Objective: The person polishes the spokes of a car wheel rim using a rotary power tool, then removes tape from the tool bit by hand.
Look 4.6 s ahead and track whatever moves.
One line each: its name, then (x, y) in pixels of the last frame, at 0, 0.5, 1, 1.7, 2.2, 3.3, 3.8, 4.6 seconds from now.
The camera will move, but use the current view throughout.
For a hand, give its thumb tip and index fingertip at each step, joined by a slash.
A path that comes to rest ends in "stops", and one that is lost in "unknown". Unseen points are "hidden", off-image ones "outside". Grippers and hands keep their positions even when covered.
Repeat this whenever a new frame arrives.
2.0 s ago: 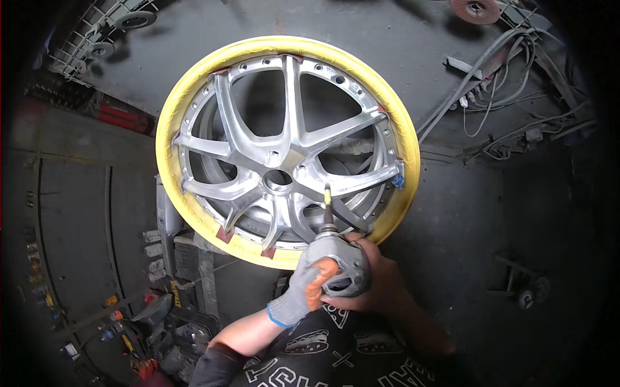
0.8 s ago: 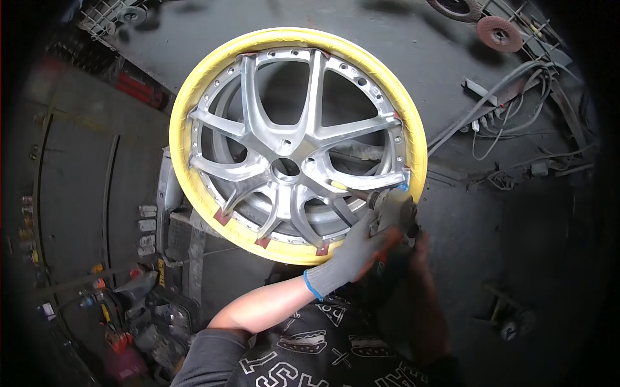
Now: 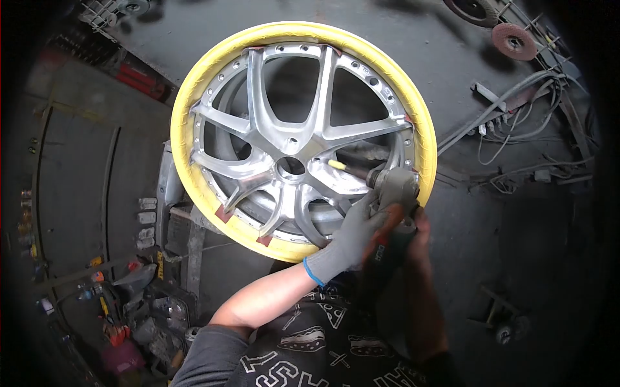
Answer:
green and silver rotary power tool: (395, 221) (397, 222) (407, 242) (421, 305) (366, 355) (315, 371) (307, 357) (278, 375)
strip of yellow masking tape: (337, 164) (338, 168) (354, 188) (378, 242) (345, 305) (278, 342) (270, 333) (225, 368)
left hand: (392, 215)/(390, 201) (398, 204)/(397, 200) (413, 240)/(402, 221) (406, 329)/(409, 291) (349, 377)/(356, 358) (310, 382)/(314, 367) (307, 375)/(311, 358) (290, 385)/(295, 366)
right hand: (421, 209)/(382, 206) (421, 212)/(383, 214) (428, 236)/(402, 225) (454, 322)/(410, 286) (392, 365)/(360, 341) outside/(301, 364) (297, 375)/(295, 353) outside/(280, 370)

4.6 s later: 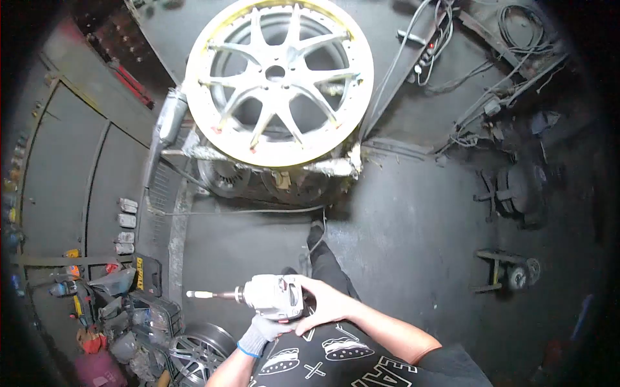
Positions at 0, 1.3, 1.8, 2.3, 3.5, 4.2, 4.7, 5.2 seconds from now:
green and silver rotary power tool: (277, 300) (193, 309) (177, 302) (196, 252) (216, 200) (254, 211) (272, 238) (254, 251)
strip of yellow masking tape: (202, 294) (164, 343) (155, 340) (180, 319) (180, 281) (205, 183) (244, 209) (224, 250)
left hand: (297, 325)/(298, 298) (224, 309)/(222, 295) (212, 304)/(213, 289) outside/(163, 364) unknown
right hand: (298, 335)/(279, 281) (203, 339)/(155, 293) (176, 332)/(137, 284) (209, 278)/(163, 224) (232, 229)/(192, 171) (256, 172)/(253, 147) (273, 203)/(270, 200) (311, 227)/(316, 227)

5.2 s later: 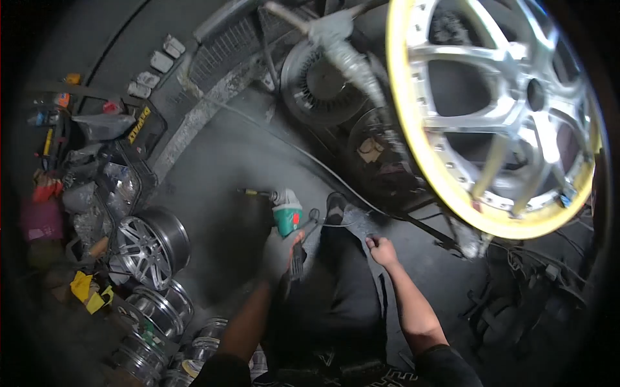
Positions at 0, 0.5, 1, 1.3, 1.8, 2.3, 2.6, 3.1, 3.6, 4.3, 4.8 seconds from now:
green and silver rotary power tool: (289, 221) (293, 185) (294, 193) (302, 213) (309, 221) (304, 218) stops
strip of yellow masking tape: (251, 192) (281, 170) (265, 175) (267, 199) (277, 203) (275, 199) stops
left hand: (299, 233)/(293, 233) (301, 189)/(290, 192) (303, 196)/(299, 196) (311, 219)/(303, 218) (269, 211)/(268, 205) (267, 198)/(271, 200) (270, 201)/(268, 202) (268, 197)/(270, 200) stops
right hand: (367, 240)/(369, 239) (302, 183)/(307, 177) (276, 185)/(275, 173) (282, 201)/(279, 193) (290, 203)/(288, 197) (282, 202)/(282, 195) (281, 198)/(281, 196) (281, 200)/(280, 196) (277, 198)/(276, 195) stops

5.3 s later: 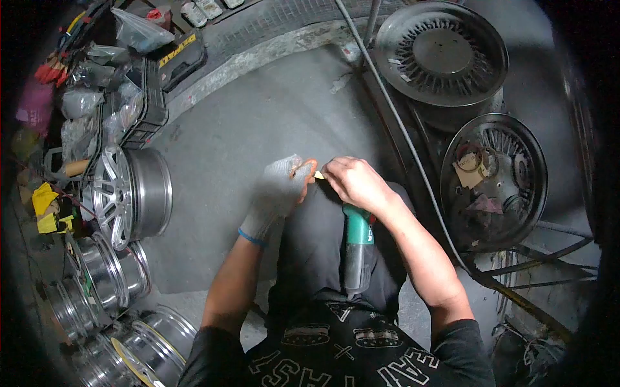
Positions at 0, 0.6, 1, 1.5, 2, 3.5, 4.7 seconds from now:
strip of yellow masking tape: (319, 175) (318, 175) (318, 177) (320, 177) (325, 175) (325, 183) (327, 196)
left hand: (310, 171)/(305, 178) (314, 172)/(304, 179) (311, 170)/(306, 181) (312, 169)/(306, 183) (315, 172)/(312, 178) (323, 200)/(318, 203) (324, 241)/(325, 233)

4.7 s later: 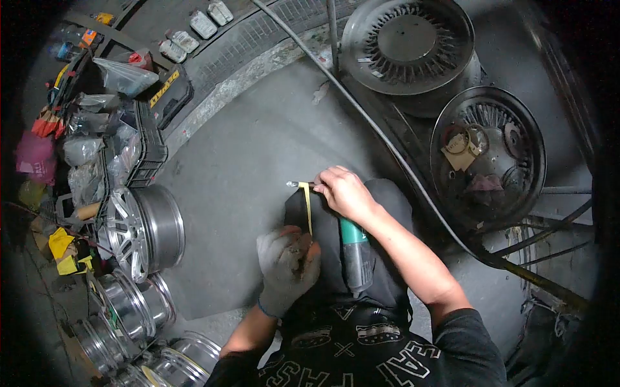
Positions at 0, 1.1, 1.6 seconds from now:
strip of yellow masking tape: (308, 207) (338, 246) (311, 213)
left hand: (313, 249)/(310, 241) (319, 292)/(315, 286) (280, 237)/(274, 234)
right hand: (318, 189)/(317, 182) (316, 183)/(314, 176) (303, 181)/(305, 173)

